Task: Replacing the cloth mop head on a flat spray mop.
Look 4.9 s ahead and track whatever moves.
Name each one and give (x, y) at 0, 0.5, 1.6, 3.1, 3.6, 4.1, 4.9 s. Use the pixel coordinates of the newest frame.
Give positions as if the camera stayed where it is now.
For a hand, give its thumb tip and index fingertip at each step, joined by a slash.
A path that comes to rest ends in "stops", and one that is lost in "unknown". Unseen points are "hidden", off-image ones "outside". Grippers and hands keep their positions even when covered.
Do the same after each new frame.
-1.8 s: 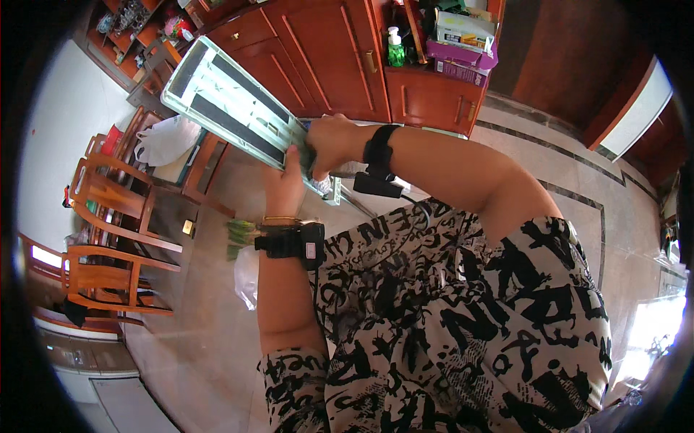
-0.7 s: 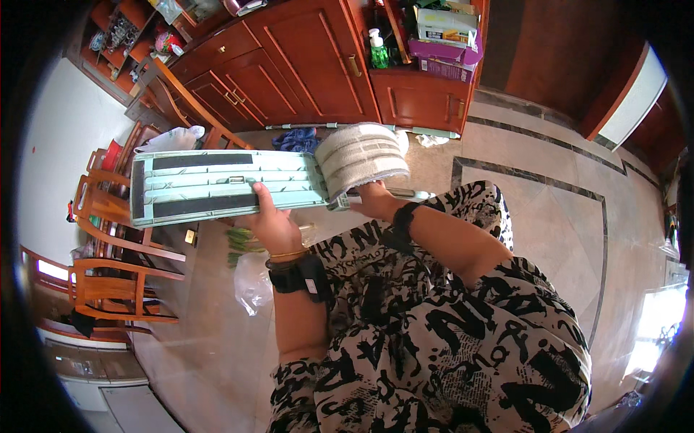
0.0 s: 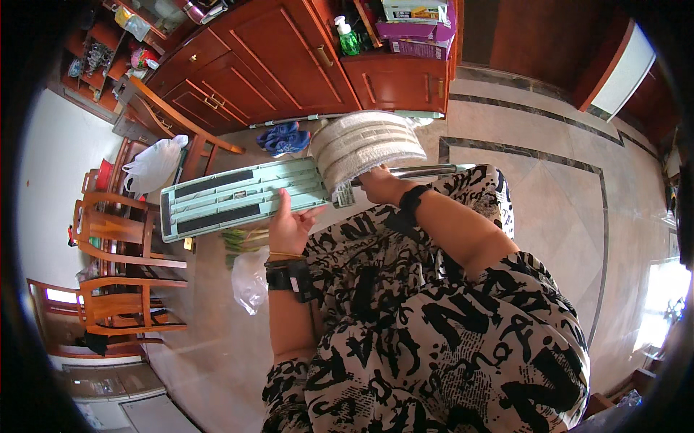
green flat mop: (249, 195) (247, 206) (244, 210) (242, 234) (226, 279) (206, 296) (210, 311)
dirty beige striped mop pad: (365, 144) (348, 138) (354, 125) (458, 162) (434, 144) (386, 156) hidden
left hand: (279, 189)/(304, 184) (278, 198)/(288, 189) (298, 189)/(302, 178) (264, 233)/(262, 229) (239, 269)/(245, 263) (212, 295)/(214, 286) (211, 300)/(218, 295)
right hand: (368, 190)/(362, 181) (364, 184)/(353, 176) (335, 163)/(328, 162) (471, 154)/(475, 159) (453, 141)/(453, 133) (400, 219)/(396, 200) (277, 220)/(267, 219)

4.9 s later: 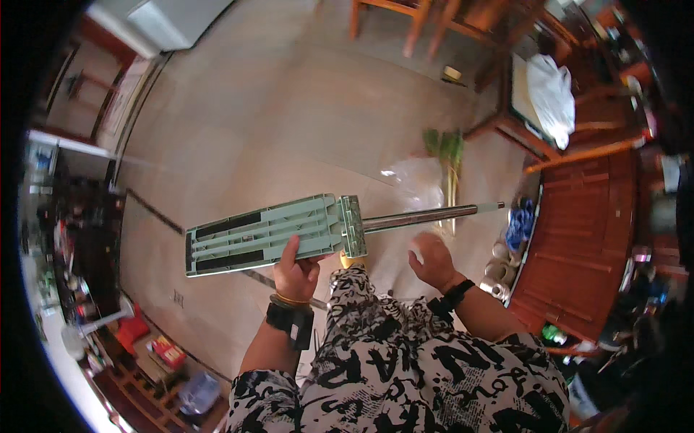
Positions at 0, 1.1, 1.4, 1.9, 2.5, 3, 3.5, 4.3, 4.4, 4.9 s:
green flat mop: (276, 232) (276, 197) (269, 217) (244, 166) (241, 129) (300, 113) (274, 155) (290, 187) (291, 195) (300, 208)
left hand: (293, 239)/(304, 231) (281, 195)/(282, 187) (275, 212)/(273, 204) (249, 164)/(245, 158) (247, 140)/(244, 132) (307, 119)/(300, 114) (323, 144)/(319, 144) (300, 187)/(312, 182) (303, 196)/(313, 188) (312, 203)/(319, 200)
right hand: (412, 261)/(415, 244) (406, 171)/(403, 180) (377, 153)/(379, 157) (360, 90)/(353, 91) (372, 103)/(366, 102) (430, 143)/(427, 142) (450, 176)/(438, 183) (278, 17)/(288, 17) (279, 15)/(288, 16) (378, 20)/(381, 21)

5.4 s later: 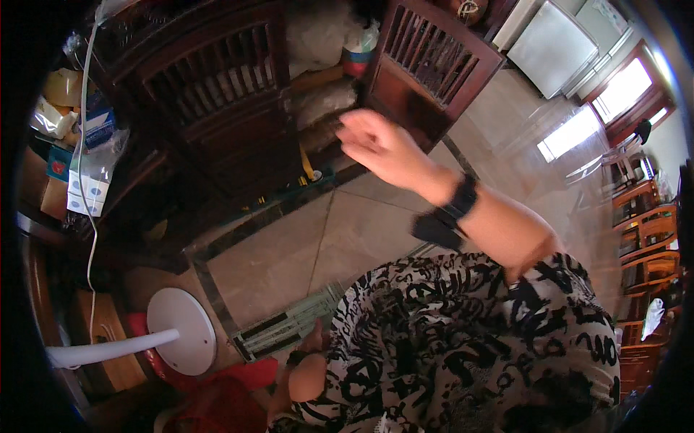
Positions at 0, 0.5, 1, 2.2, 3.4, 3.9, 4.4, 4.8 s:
green flat mop: (293, 323) (306, 309) stops
grey mop pad with cream backing: hidden hidden hidden hidden hidden hidden (273, 116) (292, 137)
dark wooden slatted cabinet door: (222, 103) (192, 153) (161, 183) (161, 204) stops
left hand: (306, 316)/(321, 317) (233, 292)/(235, 289) (233, 262)/(221, 256) (351, 326)/(366, 313) (319, 268)/(319, 253) (260, 122)/(247, 90) (255, 120)/(244, 92) (255, 120)/(243, 93)
right hand: (345, 148)/(346, 121) (248, 222)/(257, 200) (226, 273)/(215, 243) (338, 139)/(333, 124) (278, 115)/(278, 118) (277, 132)/(273, 124) (271, 120)/(280, 120) (306, 157)/(308, 151)

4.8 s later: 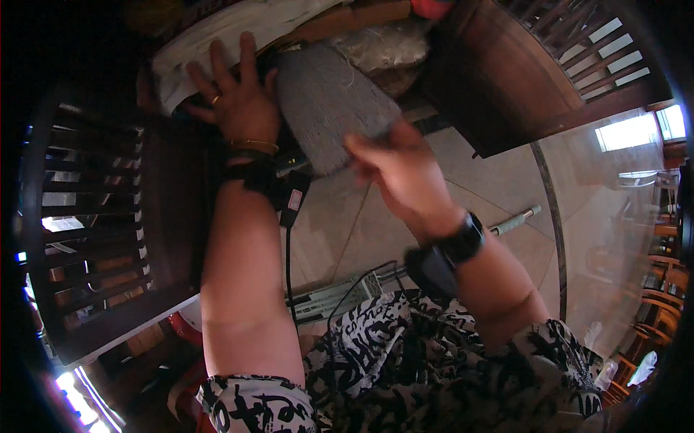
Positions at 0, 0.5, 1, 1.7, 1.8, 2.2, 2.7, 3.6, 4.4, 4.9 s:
green flat mop: (327, 300) (327, 300) (327, 300) (333, 289) (331, 293) (331, 294) (382, 293) (467, 304) (474, 292) (435, 301)
grey mop pad with cream backing: (331, 103) (393, 173) (458, 301) (535, 286) (538, 285) (533, 292) (493, 312) (517, 275) (551, 264) (477, 290)
left hand: (275, 71)/(254, 35) (269, 90)/(243, 54) (386, 304)/(399, 286) (329, 308)/(320, 275) (324, 309)/(312, 276) (322, 291)/(307, 288) (371, 271)/(350, 271) (488, 265)/(439, 239) (355, 304)/(371, 274) (428, 306)/(416, 272)
right hand: (351, 139)/(353, 125) (477, 251)/(479, 212) (524, 313)/(528, 297) (572, 294)/(569, 296) (571, 287)/(569, 286) (540, 278)/(539, 268) (472, 288)/(467, 254) (505, 224)/(497, 220) (551, 202)/(563, 218) (459, 318)/(494, 272)

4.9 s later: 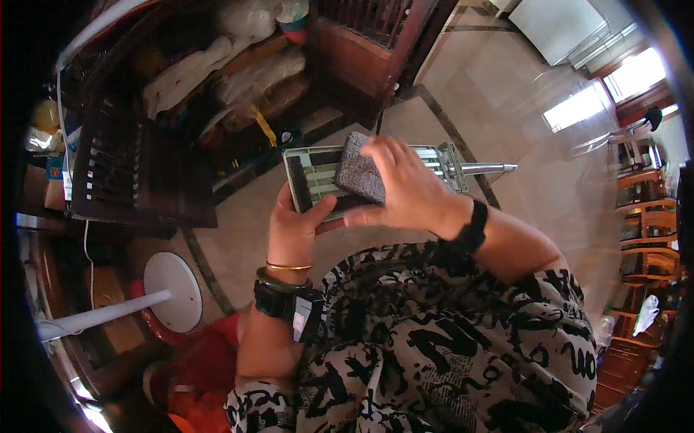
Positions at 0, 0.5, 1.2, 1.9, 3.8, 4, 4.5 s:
green flat mop: (325, 175) (324, 169) (369, 173) (372, 178) (384, 174) stops
grey mop pad with cream backing: (361, 170) (370, 166) (440, 112) (527, 67) (578, 89) (585, 92) (553, 66)
left hand: (330, 195)/(319, 177) (317, 188)/(310, 171) (308, 193)/(299, 171) (303, 194)/(294, 172) (300, 196)/(289, 172) (301, 195)/(288, 170) (298, 198)/(276, 169)
right hand: (359, 202)/(367, 151) (402, 184)/(391, 157) (466, 116)/(458, 105) (571, 72)/(570, 63) (575, 90)/(566, 68) (571, 86)/(565, 64) (571, 80)/(565, 65)

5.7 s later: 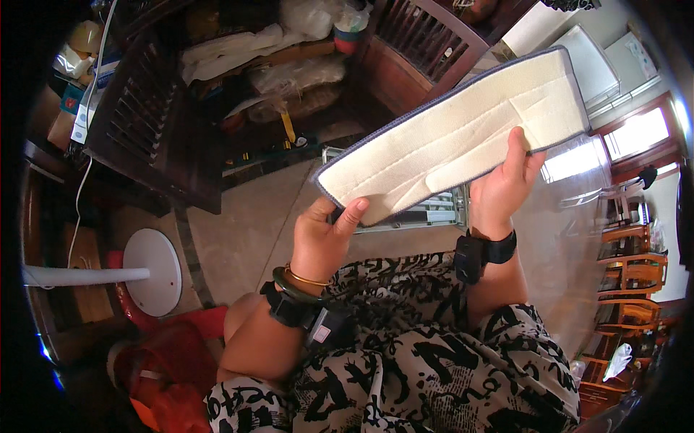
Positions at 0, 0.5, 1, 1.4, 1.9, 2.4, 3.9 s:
green flat mop: (434, 210) (432, 209) (427, 204) (420, 198) (420, 195) (417, 198) (401, 187)
grey mop pad with cream backing: (455, 135) (462, 130) (480, 119) (470, 127) (472, 124) (463, 126) (432, 238)
left hand: (364, 201)/(360, 195) (358, 197)/(357, 191) (343, 195)/(343, 191) (328, 190)/(326, 189) (329, 187)/(327, 187) (333, 192)/(332, 186) (332, 218)/(331, 191)
right hand: (522, 133)/(530, 118) (531, 139)/(548, 122) (539, 143)/(540, 125) (575, 148)/(572, 131) (583, 147)/(572, 141) (539, 131)/(527, 128) (492, 253)/(492, 227)

